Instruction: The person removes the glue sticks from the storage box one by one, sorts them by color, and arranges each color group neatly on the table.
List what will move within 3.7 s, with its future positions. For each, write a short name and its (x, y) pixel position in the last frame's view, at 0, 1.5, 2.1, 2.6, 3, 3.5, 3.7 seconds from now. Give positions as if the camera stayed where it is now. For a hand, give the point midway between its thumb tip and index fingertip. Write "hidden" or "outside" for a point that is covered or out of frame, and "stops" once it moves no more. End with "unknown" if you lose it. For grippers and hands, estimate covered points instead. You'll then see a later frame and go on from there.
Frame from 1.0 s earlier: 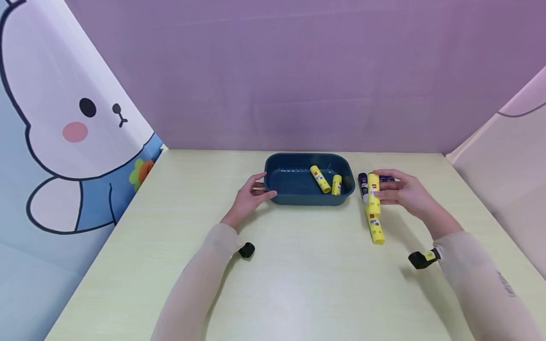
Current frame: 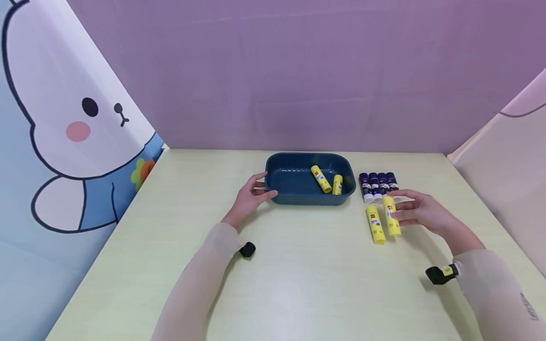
right hand: (386, 206) (384, 215) (387, 210) (380, 195) (370, 186) (355, 176) unknown

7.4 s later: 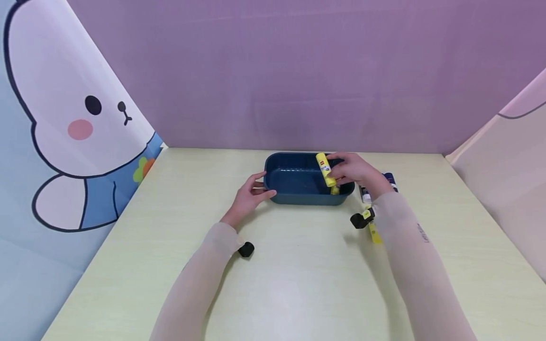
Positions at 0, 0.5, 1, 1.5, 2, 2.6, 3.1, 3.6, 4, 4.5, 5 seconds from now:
yellow glue stick: (326, 170) (337, 167) (351, 168) (365, 168) (376, 175) (386, 185) (394, 192) (402, 202) (410, 213) (408, 222) (403, 223)
right hand: (327, 166) (336, 164) (352, 164) (366, 165) (377, 171) (388, 181) (396, 190) (404, 200) (412, 211) (411, 219) (402, 220)

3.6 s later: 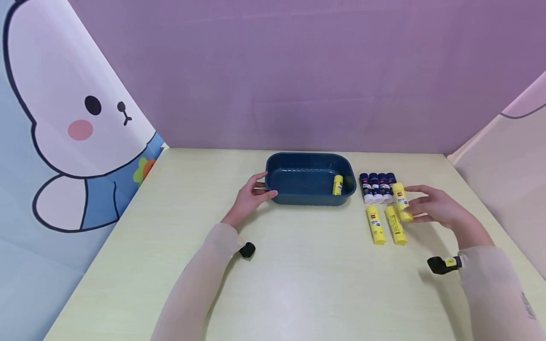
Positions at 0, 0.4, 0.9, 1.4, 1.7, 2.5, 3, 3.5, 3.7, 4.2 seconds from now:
yellow glue stick: (403, 203) (411, 214) (409, 223) (403, 224) (399, 224) stops
right hand: (405, 200) (413, 211) (412, 220) (403, 221) (399, 221) (397, 222) (397, 205) (378, 188) (370, 182) (352, 168)

